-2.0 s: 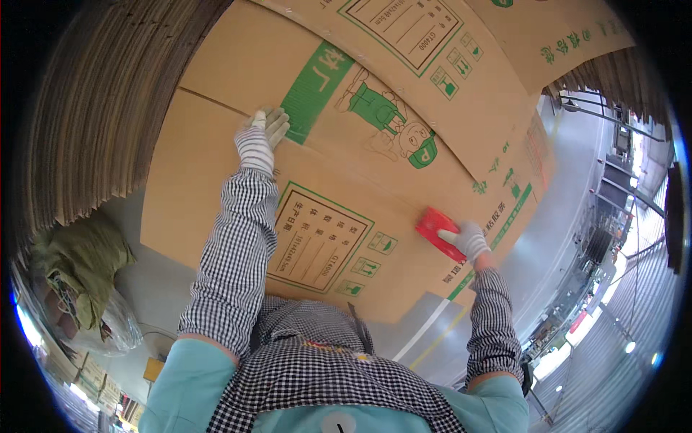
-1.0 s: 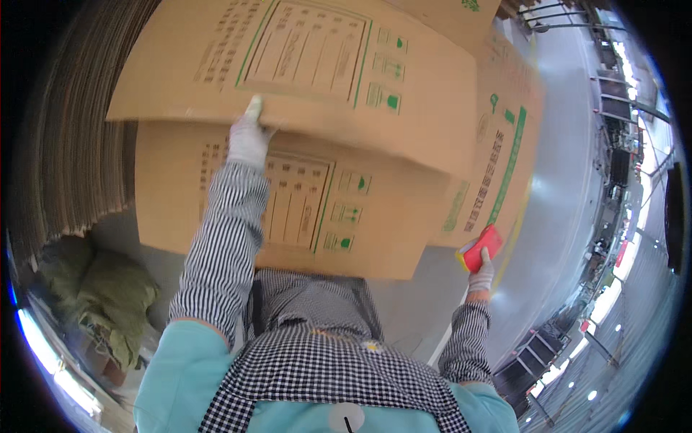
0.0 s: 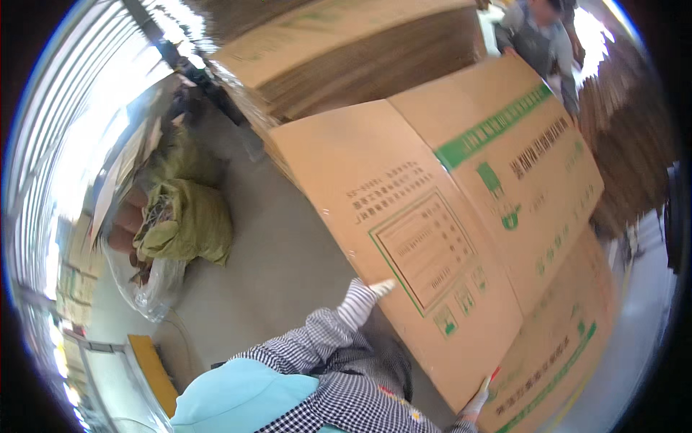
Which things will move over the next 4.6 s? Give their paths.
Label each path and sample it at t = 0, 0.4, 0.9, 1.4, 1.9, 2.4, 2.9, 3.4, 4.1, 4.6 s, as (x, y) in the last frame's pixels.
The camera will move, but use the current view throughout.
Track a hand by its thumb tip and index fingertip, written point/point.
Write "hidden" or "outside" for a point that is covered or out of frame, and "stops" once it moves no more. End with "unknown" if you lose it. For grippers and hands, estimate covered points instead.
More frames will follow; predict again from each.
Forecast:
red tape dispenser: (494, 375) (455, 324) (346, 190) (412, 296) (383, 273) (400, 378) (382, 423) (410, 403) (445, 387) (474, 370)
flattened printed cardboard box: (460, 206) (380, 69) (290, 18) (297, 30) outside stops
flattened printed cardboard box: (551, 346) (551, 346) (551, 346) (551, 346) (551, 346) (551, 346) (532, 310) (535, 334) (528, 301) (511, 225)
left hand: (391, 281)/(385, 272) (294, 143)/(299, 127) (233, 69)/(237, 69) (220, 73)/(216, 75) (308, 65)/(308, 51) (424, 308)/(428, 306) (430, 330)/(421, 326) (445, 350)/(446, 344) (438, 336)/(434, 331) (375, 209)/(371, 204)
right hand: (489, 377)/(480, 370) (470, 314)/(458, 301) (344, 190)/(349, 187) (415, 288)/(417, 285) (384, 277)/(387, 278) (403, 384)/(399, 380) outside (418, 406)/(412, 402) (482, 403)/(482, 397) (472, 378)/(474, 374)

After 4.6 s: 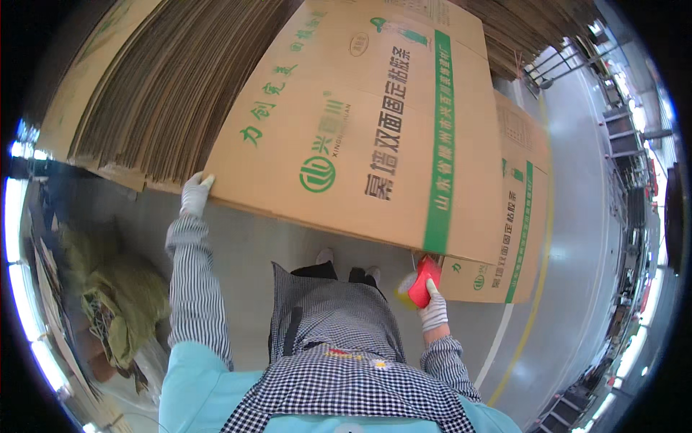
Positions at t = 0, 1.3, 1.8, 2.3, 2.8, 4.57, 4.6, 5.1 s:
red tape dispenser: (424, 281) (368, 266) (362, 266) (433, 261) (454, 295) (364, 292) (365, 290) (404, 296)
flattened printed cardboard box: (373, 124) (349, 184) (349, 184) (349, 184) (349, 184) (349, 184) (349, 184) (349, 213)
flattened printed cardboard box: hidden (321, 221) (330, 217) (340, 218) (327, 220) hidden hidden hidden
left hand: (224, 194)/(219, 190) (320, 235)/(322, 236) (278, 220)/(280, 222) (270, 217)/(274, 219) (332, 226)/(311, 221) (305, 266)/(302, 264) (298, 264)/(292, 261) (276, 253)/(279, 254)
right hand: (427, 291)/(427, 285) (373, 276)/(383, 265) (368, 276)/(384, 265) (422, 272)/(429, 269) (450, 298)/(464, 295) (369, 300)/(380, 288) (366, 296)/(379, 285) (404, 304)/(419, 293)

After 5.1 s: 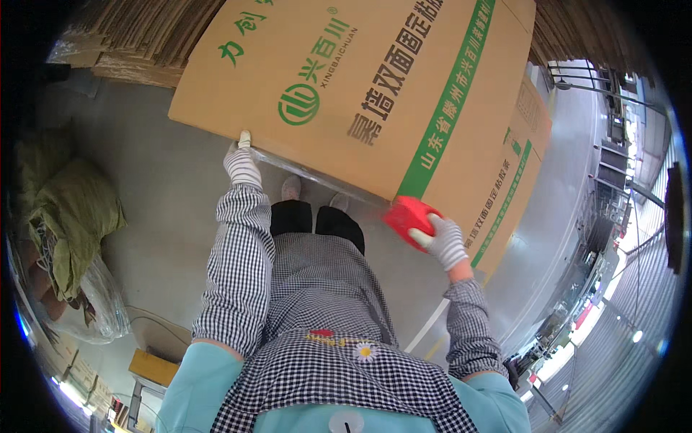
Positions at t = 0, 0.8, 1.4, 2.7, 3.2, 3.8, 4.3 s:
red tape dispenser: (412, 221) (468, 206) (452, 190) (449, 263) (511, 313) (465, 287) (444, 285)
flattened printed cardboard box: (378, 81) (408, 83) (408, 83) (444, 54) (489, 101) (460, 119) (484, 147)
left hand: (244, 129)/(247, 134) (324, 138)/(302, 128) (407, 192)/(402, 190) (282, 119)/(301, 117) (311, 214)/(319, 201) (283, 257)/(291, 243) (304, 282)/(288, 257)
right hand: (412, 232)/(430, 222) (459, 215)/(470, 213) (457, 197)/(458, 195) (451, 269)/(443, 258) (498, 327)/(506, 316) (447, 303)/(466, 295) (426, 301)/(445, 298)

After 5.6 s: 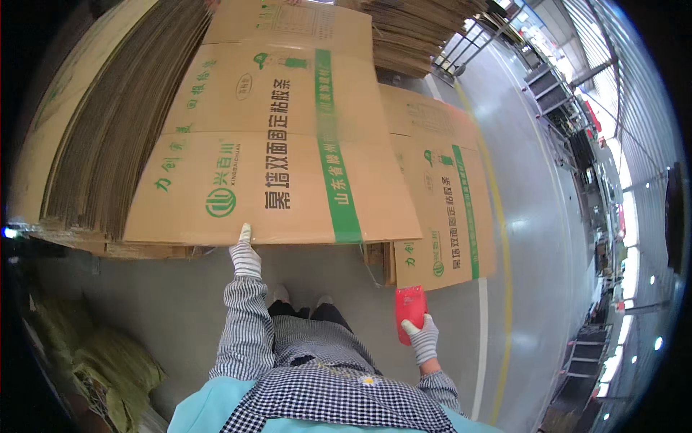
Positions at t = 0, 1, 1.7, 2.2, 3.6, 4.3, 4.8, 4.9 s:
red tape dispenser: (410, 313) (455, 291) (413, 250) (282, 159) (346, 130) (292, 140) (287, 144) (294, 147)
flattened printed cardboard box: (276, 135) (262, 254) (220, 235) stops
flattened printed cardboard box: hidden (268, 149) (277, 167) (270, 146) stops
left hand: (259, 228)/(247, 223) (293, 245)/(301, 225) (342, 261)/(337, 242) (179, 198)/(180, 203) (201, 129)/(207, 129) (258, 132)/(282, 135) (212, 137)/(210, 140) (206, 139)/(199, 138)
right hand: (404, 322)/(417, 316) (457, 288)/(457, 286) (419, 249)/(416, 244) (289, 153)/(286, 161) (338, 127)/(348, 126) (295, 135)/(302, 138) (283, 139)/(294, 142) (290, 143)/(303, 142)

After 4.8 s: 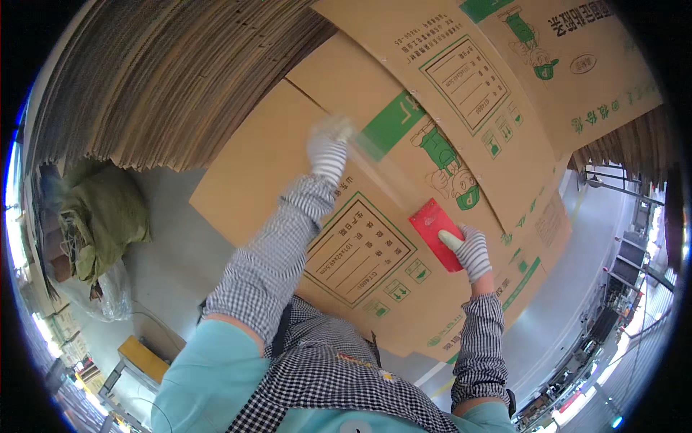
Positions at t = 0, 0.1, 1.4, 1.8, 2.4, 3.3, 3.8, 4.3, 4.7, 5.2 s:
red tape dispenser: (438, 233) (439, 228) (483, 348) (451, 352) (441, 341) (130, 270) (321, 293) (317, 360) (308, 386) (310, 370)
flattened printed cardboard box: (508, 76) (508, 76) (482, 143) (407, 251) (417, 188) hidden hidden hidden hidden hidden
flattened printed cardboard box: (524, 265) (524, 265) (524, 265) (524, 265) (524, 265) (524, 265) (524, 265) (524, 265) (453, 291) (452, 292)
left hand: (361, 135)/(355, 131) (351, 124)/(341, 112) (425, 101)/(418, 107) (287, 258)/(290, 242) (320, 282)/(319, 268) unknown
right hand: (439, 233)/(445, 231) (440, 226)/(450, 226) (490, 347)/(485, 344) (452, 349)/(452, 351) (436, 338)/(432, 328) (133, 301)/(142, 255) (317, 293)/(321, 288) (317, 363)/(318, 356) (311, 391)/(309, 386) (312, 376)/(309, 369)

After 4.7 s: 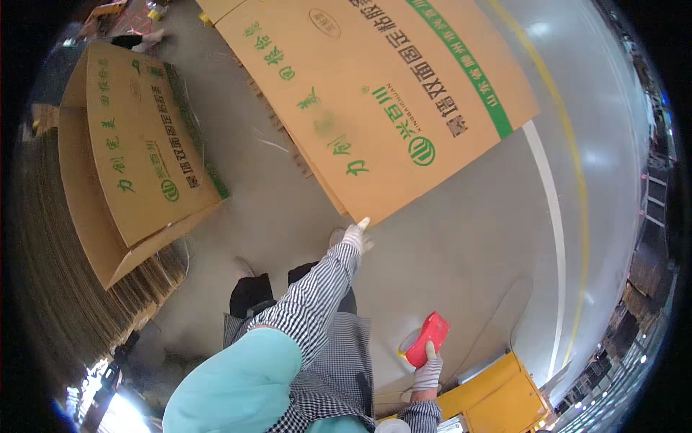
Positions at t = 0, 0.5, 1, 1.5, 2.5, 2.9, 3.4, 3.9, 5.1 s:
red tape dispenser: (426, 339) (409, 322) (393, 274) (412, 251) (459, 190) (458, 188) (379, 206) (330, 198) (484, 147)
flattened printed cardboard box: (378, 87) (384, 87) (332, 103) (292, 99) (269, 112) (269, 90) (255, 92) stops
flattened printed cardboard box: hidden hidden (266, 163) (180, 146) (256, 182) (279, 193) stops
left hand: (366, 219)/(364, 224) (340, 209)/(336, 213) (341, 225)/(337, 218) (263, 337)/(262, 304) (314, 188)/(329, 185) (297, 166)/(307, 155) (315, 215)/(347, 187) (248, 233)/(230, 247) (270, 198)/(250, 213)
right hand: (430, 342)/(431, 334) (414, 328)/(411, 320) (400, 274)/(395, 266) (467, 169)/(455, 159) (466, 191)/(458, 183) (469, 190)/(456, 184) (399, 224)/(390, 192) (331, 203)/(342, 176) (484, 157)/(498, 140)

